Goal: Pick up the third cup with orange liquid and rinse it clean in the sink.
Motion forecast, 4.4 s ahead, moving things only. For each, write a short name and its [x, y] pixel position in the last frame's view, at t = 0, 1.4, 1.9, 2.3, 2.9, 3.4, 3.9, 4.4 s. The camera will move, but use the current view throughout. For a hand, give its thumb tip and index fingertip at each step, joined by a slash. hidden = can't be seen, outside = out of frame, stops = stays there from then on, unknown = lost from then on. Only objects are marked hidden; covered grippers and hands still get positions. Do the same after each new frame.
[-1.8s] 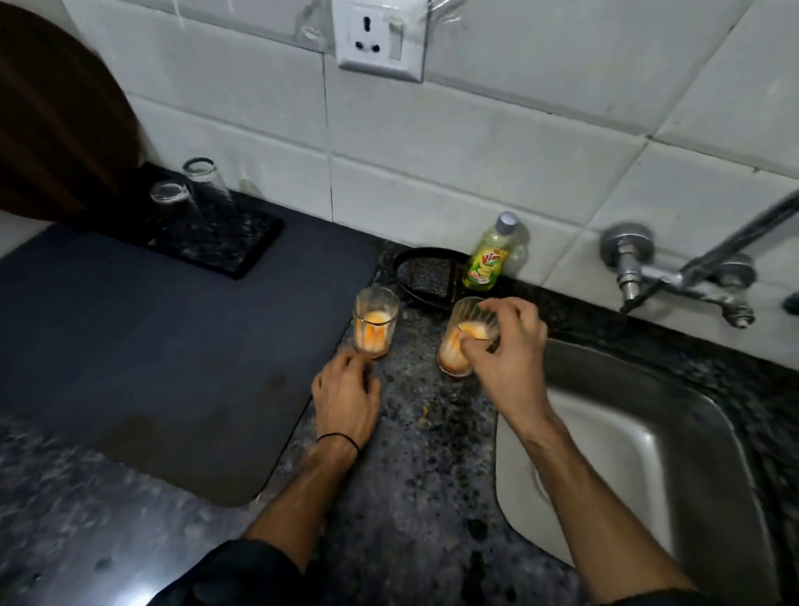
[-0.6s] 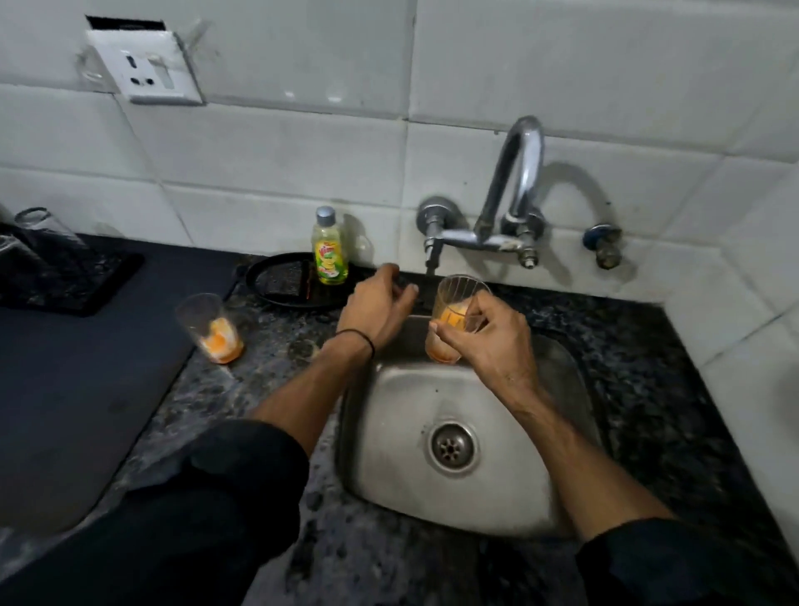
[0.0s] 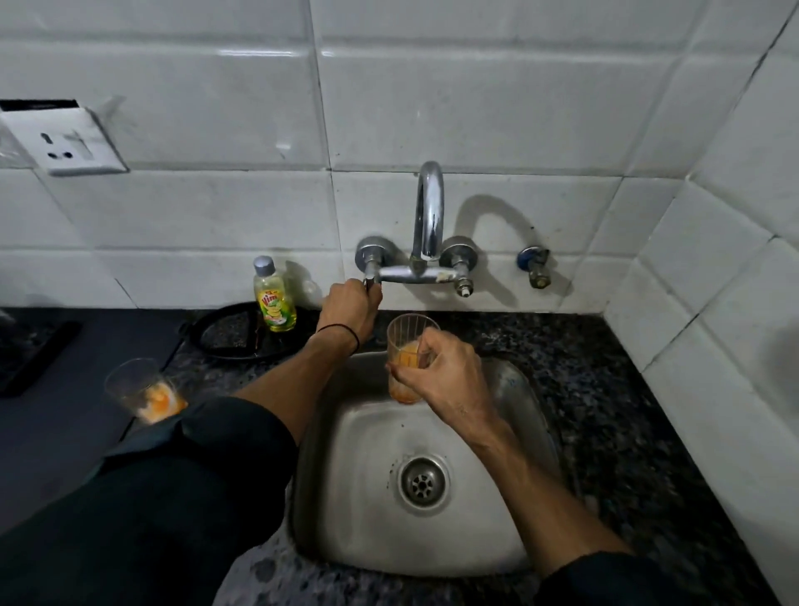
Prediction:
clear ribbed drinking glass: [409, 357] [419, 351] [404, 360] [421, 352] [407, 351] [404, 373] [407, 369] [412, 373]
left hand: [375, 281]/[361, 307] [431, 401]/[430, 356] [421, 402]/[429, 371] [430, 370]/[418, 331] [420, 398]/[419, 364] [422, 411]/[423, 375] [419, 410]/[417, 376] [419, 409]/[417, 374]
right hand: [390, 364]/[422, 362] [413, 337]/[433, 324] [402, 381]/[408, 387] [397, 313]/[399, 337] [398, 366]/[409, 382] [403, 367]/[404, 378] [402, 376]/[407, 391] [394, 359]/[396, 372]

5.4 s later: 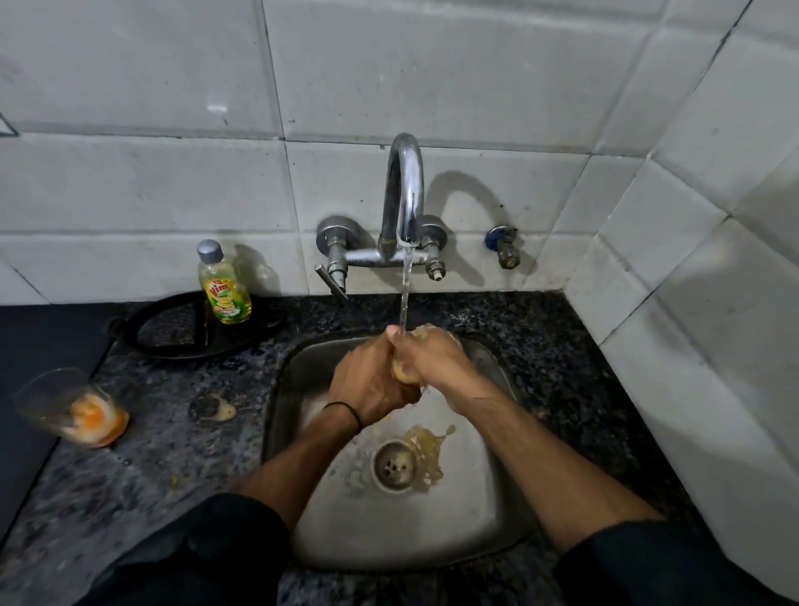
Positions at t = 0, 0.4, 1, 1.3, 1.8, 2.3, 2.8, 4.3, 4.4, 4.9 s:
clear ribbed drinking glass: [407, 362] [405, 362] [395, 368] [396, 365] [393, 365] [391, 370] [381, 375] [385, 382] [388, 374] [395, 372]
left hand: [417, 384]/[407, 349] [406, 387]/[401, 352] [412, 399]/[407, 352] [402, 392]/[394, 344] [399, 385]/[388, 350] [401, 392]/[393, 353] [398, 415]/[398, 382] [416, 392]/[404, 360] [423, 391]/[406, 337] [381, 328]/[400, 331]
right hand: [385, 326]/[393, 353] [369, 331]/[371, 366] [374, 343]/[380, 364] [385, 330]/[389, 356] [371, 339]/[369, 353] [374, 345]/[373, 363] [378, 358]/[378, 372] [384, 314]/[397, 355] [375, 315]/[398, 353] [400, 316]/[404, 328]

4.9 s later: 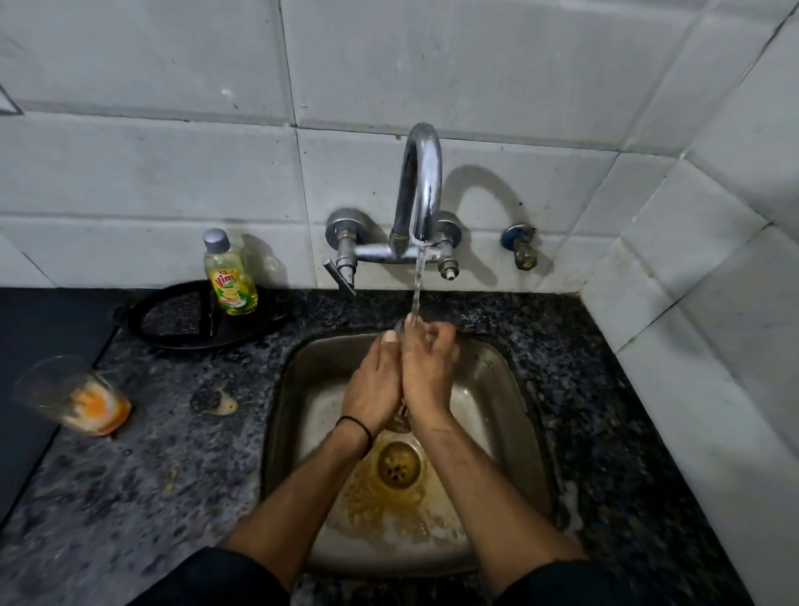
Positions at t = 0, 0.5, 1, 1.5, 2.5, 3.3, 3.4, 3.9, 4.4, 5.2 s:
clear ribbed drinking glass: [402, 374] [408, 372] [420, 386] [398, 370] [410, 393] [403, 388] [406, 395] [406, 390] [422, 382] [392, 376]
left hand: [389, 328]/[409, 331] [390, 333]/[409, 341] [443, 362]/[439, 364] [355, 307]/[396, 331] [407, 353]/[395, 328] [401, 354]/[401, 325] [396, 352]/[398, 324] [404, 349]/[419, 337] [412, 358]/[425, 371] [374, 335]/[392, 362]
right hand: [409, 316]/[413, 328] [413, 319]/[432, 344] [430, 372]/[409, 370] [432, 362]/[400, 375] [407, 324]/[396, 339] [409, 323]/[407, 340] [397, 324]/[403, 343] [424, 329]/[410, 339] [449, 338]/[418, 356] [445, 399]/[434, 386]

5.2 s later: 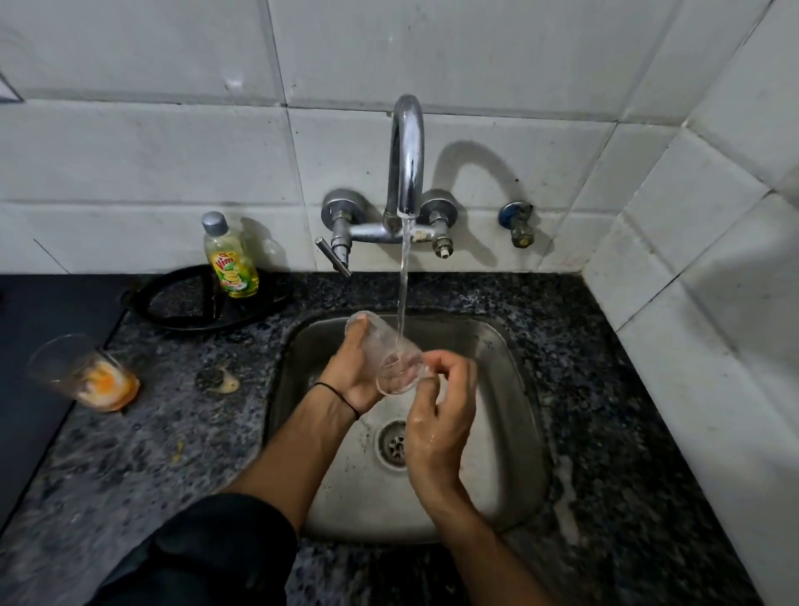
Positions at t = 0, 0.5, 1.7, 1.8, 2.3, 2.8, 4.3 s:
left hand: [369, 313]/[389, 341] [401, 317]/[405, 338] [394, 323]/[403, 342] [395, 329]/[405, 346] [383, 321]/[391, 335] [391, 316]/[395, 332] [381, 326]/[386, 340]
right hand: [435, 372]/[424, 359] [379, 410]/[367, 338] [396, 382]/[377, 351] [398, 389]/[378, 354] [395, 384]/[356, 339] [363, 389]/[368, 338] unknown

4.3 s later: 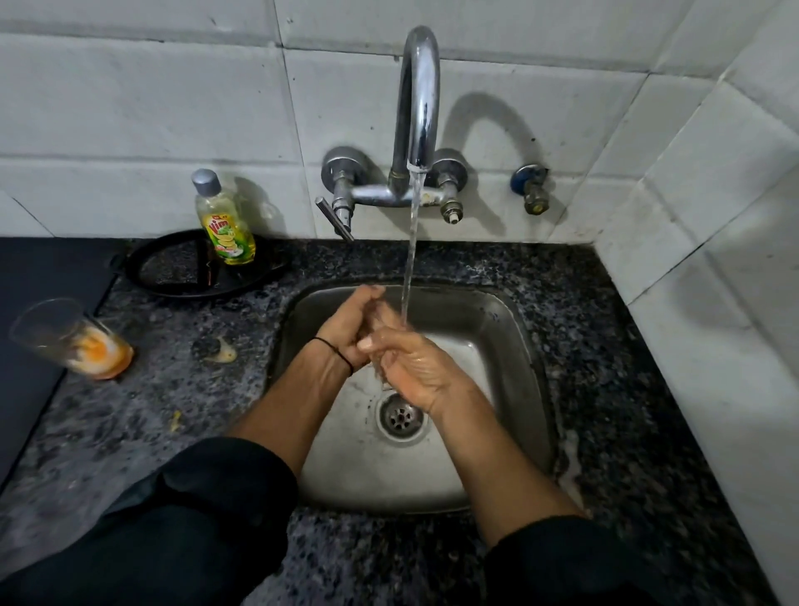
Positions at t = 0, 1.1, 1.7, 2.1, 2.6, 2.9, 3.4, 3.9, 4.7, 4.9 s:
clear ribbed drinking glass: [385, 325] [378, 330] [412, 328] [397, 346] [385, 338] [404, 336] [383, 331] [381, 325] [372, 328] [376, 320]
left hand: [385, 295]/[390, 309] [364, 303]/[392, 313] [437, 317]/[424, 300] [410, 286]/[408, 297] [365, 310]/[387, 320] [383, 306]/[386, 314] [386, 327]/[406, 342] [405, 343]/[390, 328] [388, 359]/[392, 337] [387, 356]/[364, 321]

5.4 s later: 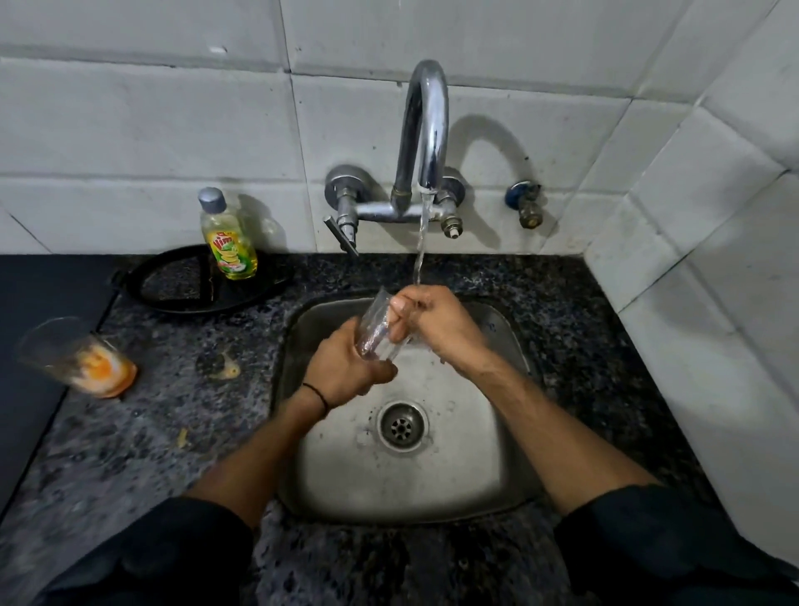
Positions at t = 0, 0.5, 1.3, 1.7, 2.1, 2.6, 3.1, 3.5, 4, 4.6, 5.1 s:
clear ribbed drinking glass: [380, 332] [393, 347] [404, 319] [413, 321] [422, 324] [422, 314] [435, 332] [433, 342] [183, 341] outside outside
metal tap lever handle: [341, 237] [341, 237] [341, 225] [346, 222] [348, 239] [348, 239] [348, 239] [348, 239] [348, 239] hidden hidden
left hand: [394, 369]/[374, 338] [401, 384]/[389, 347] [349, 222]/[340, 244] [352, 233]/[341, 242] [412, 309]/[420, 316] [439, 329]/[421, 279] [460, 347]/[447, 290] [460, 356]/[446, 299] [19, 327]/[84, 335] outside outside
right hand: [389, 297]/[387, 320] [386, 328]/[390, 345] [386, 329]/[392, 340] [398, 320]/[416, 342] [449, 296]/[442, 306] [454, 313]/[430, 324] [421, 375]/[435, 316] [412, 380]/[428, 320] [186, 311]/[143, 334] outside outside

